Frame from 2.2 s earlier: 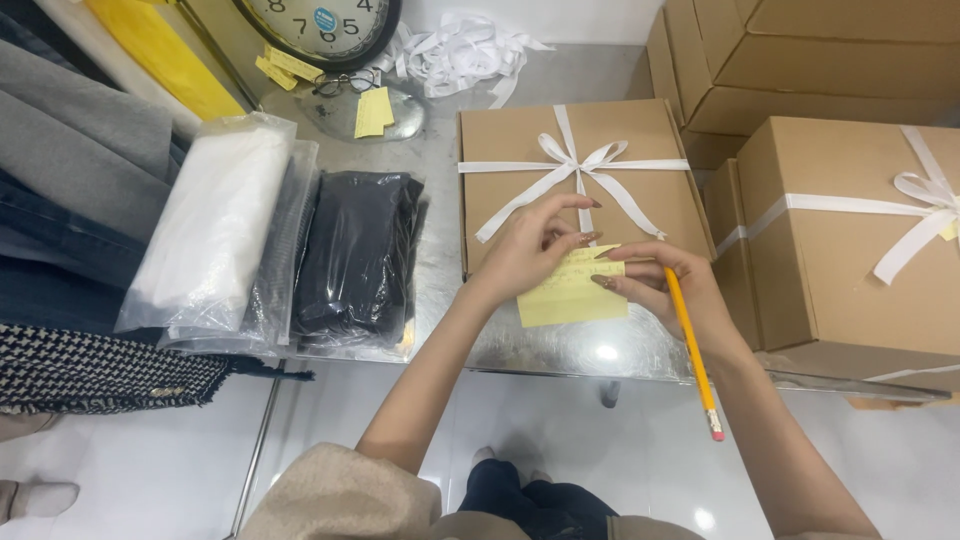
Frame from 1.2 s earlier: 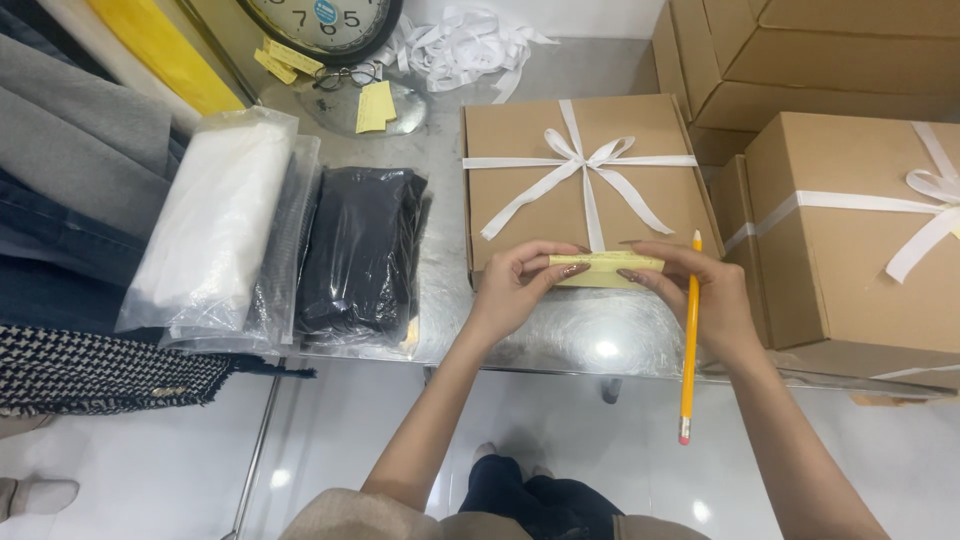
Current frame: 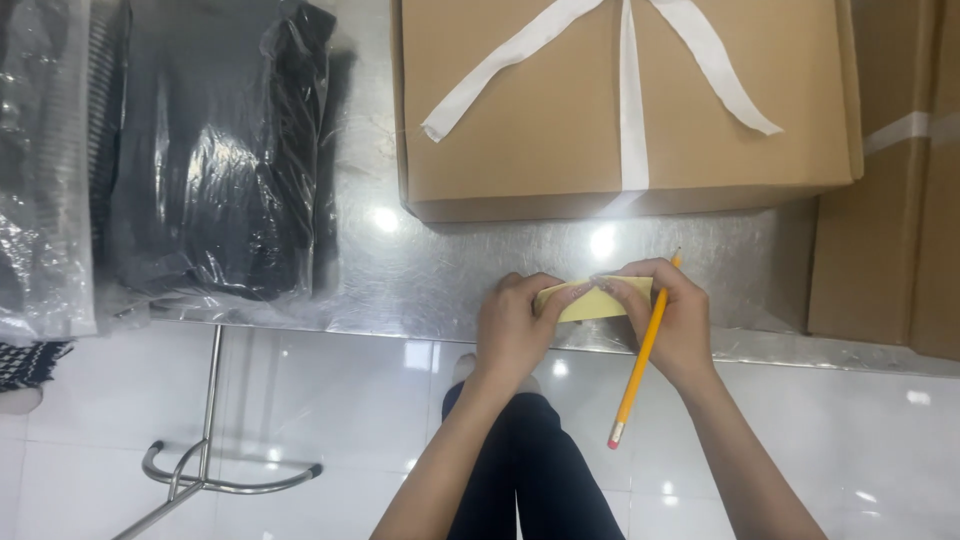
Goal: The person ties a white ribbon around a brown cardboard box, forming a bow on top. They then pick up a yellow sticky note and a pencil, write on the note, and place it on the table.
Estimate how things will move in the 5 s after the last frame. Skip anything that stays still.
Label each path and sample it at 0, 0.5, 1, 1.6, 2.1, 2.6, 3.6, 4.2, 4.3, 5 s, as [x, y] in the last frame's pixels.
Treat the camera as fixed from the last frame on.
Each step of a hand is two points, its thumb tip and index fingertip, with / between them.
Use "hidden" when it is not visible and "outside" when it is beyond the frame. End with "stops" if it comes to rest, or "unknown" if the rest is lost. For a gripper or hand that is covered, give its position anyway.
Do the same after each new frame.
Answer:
yellow sticky note: [594, 300] [575, 295] [574, 291] [545, 292] [539, 292] [533, 289] [537, 291] stops
yellow pencil: [645, 351] [620, 331] [628, 318] [641, 299] [631, 308] [626, 310] [634, 314] stops
left hand: [575, 287]/[566, 293] [546, 306]/[508, 292] [551, 307]/[501, 305] [552, 303]/[507, 303] [538, 300]/[507, 303] stops

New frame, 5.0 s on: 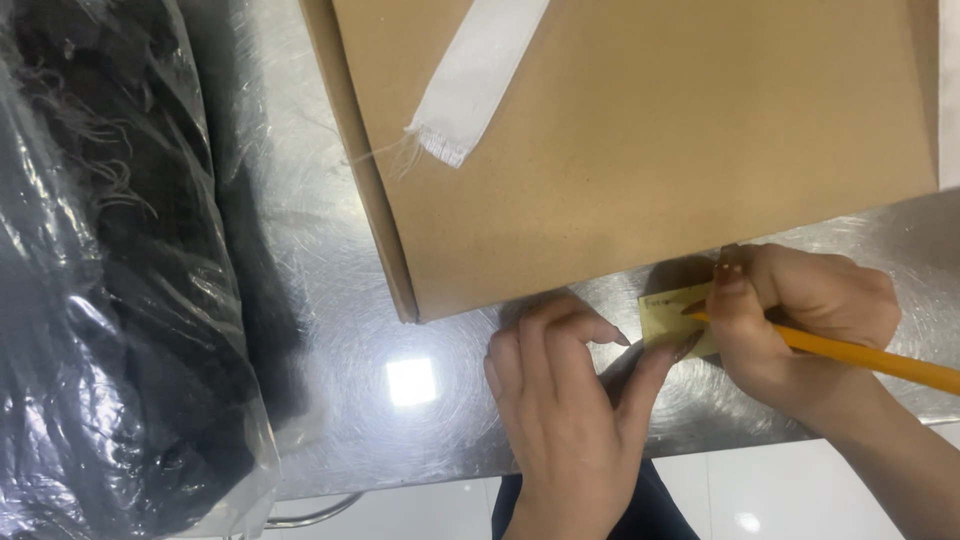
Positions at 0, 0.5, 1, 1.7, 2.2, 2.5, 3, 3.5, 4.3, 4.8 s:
yellow sticky note: [677, 320] [683, 319] [695, 321] [701, 322] [718, 321] stops
yellow pencil: [849, 354] [864, 351] [880, 340] [881, 342] [891, 314] [873, 321] [884, 335] [867, 343] [868, 344] [875, 348]
right hand: [729, 266]/[764, 338] [742, 266]/[769, 339] [760, 254]/[797, 329] [759, 260]/[796, 333] [776, 244]/[816, 313] [783, 336]/[808, 304] [794, 262]/[835, 323] [762, 258]/[800, 335] [767, 255]/[795, 333] [775, 257]/[802, 329]

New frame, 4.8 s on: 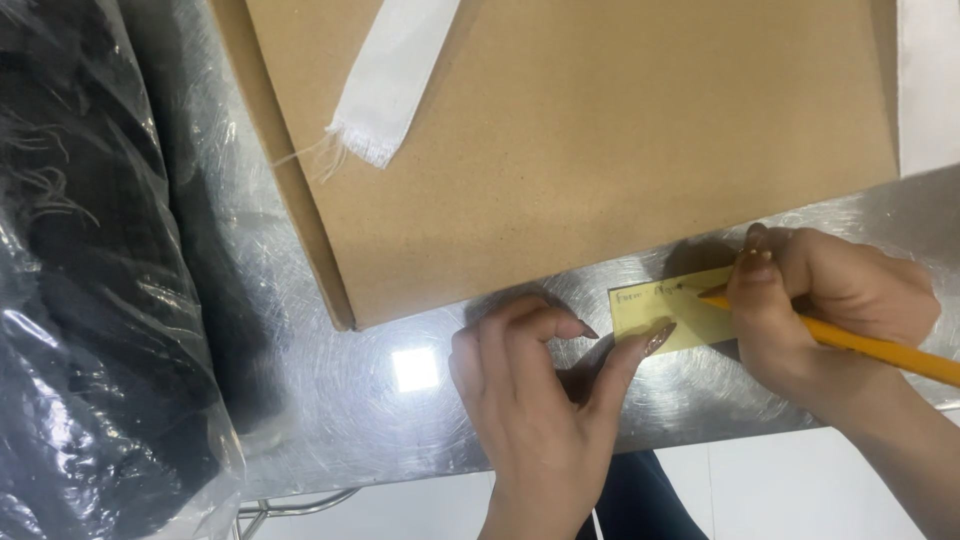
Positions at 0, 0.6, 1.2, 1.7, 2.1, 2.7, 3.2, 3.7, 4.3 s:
yellow sticky note: [686, 314] [690, 314] [694, 310] [694, 310] [694, 310] [703, 311] stops
yellow pencil: [855, 343] [858, 347] [865, 344] [866, 343] [865, 339] [889, 330] [882, 336] [887, 336] [894, 331]
right hand: [753, 249]/[781, 325] [759, 260]/[785, 331] [769, 254]/[789, 323] [771, 249]/[794, 325] [774, 243]/[793, 320] [788, 230]/[828, 319] [788, 244]/[836, 328] [795, 246]/[838, 327] [798, 241]/[842, 327]

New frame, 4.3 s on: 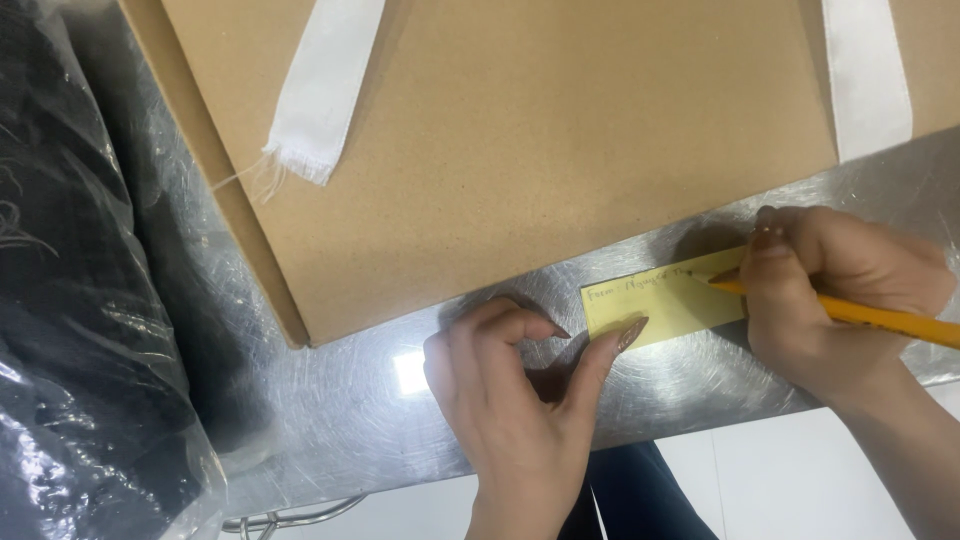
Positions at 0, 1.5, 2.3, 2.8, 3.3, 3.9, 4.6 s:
yellow pencil: [858, 314] [875, 315] [887, 317] [888, 313] [893, 309] [902, 314] [910, 306]
right hand: [762, 228]/[809, 312] [783, 232]/[820, 309] [795, 223]/[825, 307] [798, 224]/[838, 310] [806, 223]/[840, 310] [812, 223]/[837, 312] [827, 209]/[844, 289]

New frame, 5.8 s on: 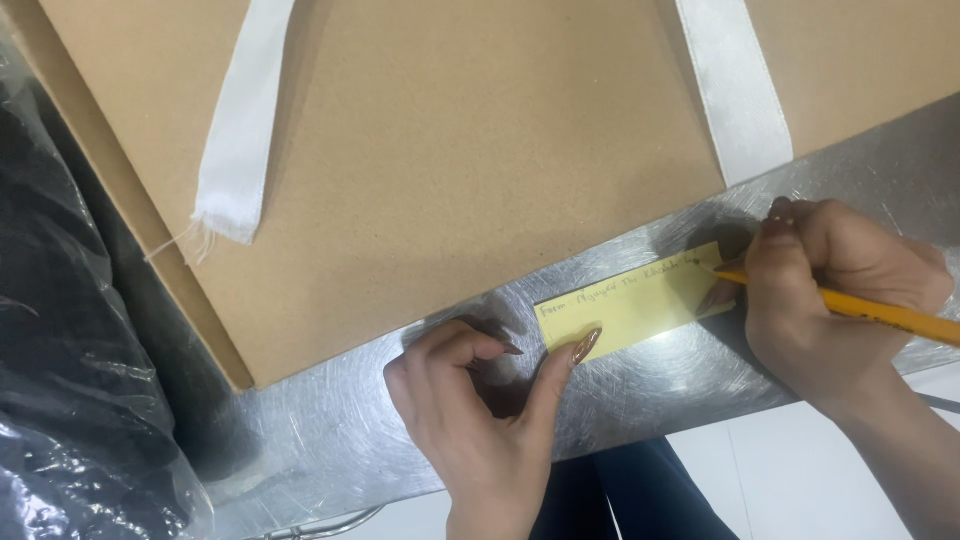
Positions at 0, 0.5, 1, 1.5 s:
yellow sticky note: [631, 305] [629, 299] [586, 314] [587, 306]
yellow pencil: [858, 307] [862, 325] [735, 372] [719, 365]
right hand: [773, 219]/[797, 298] [825, 276]/[784, 291] [616, 363]/[644, 333] [614, 290]/[664, 351]

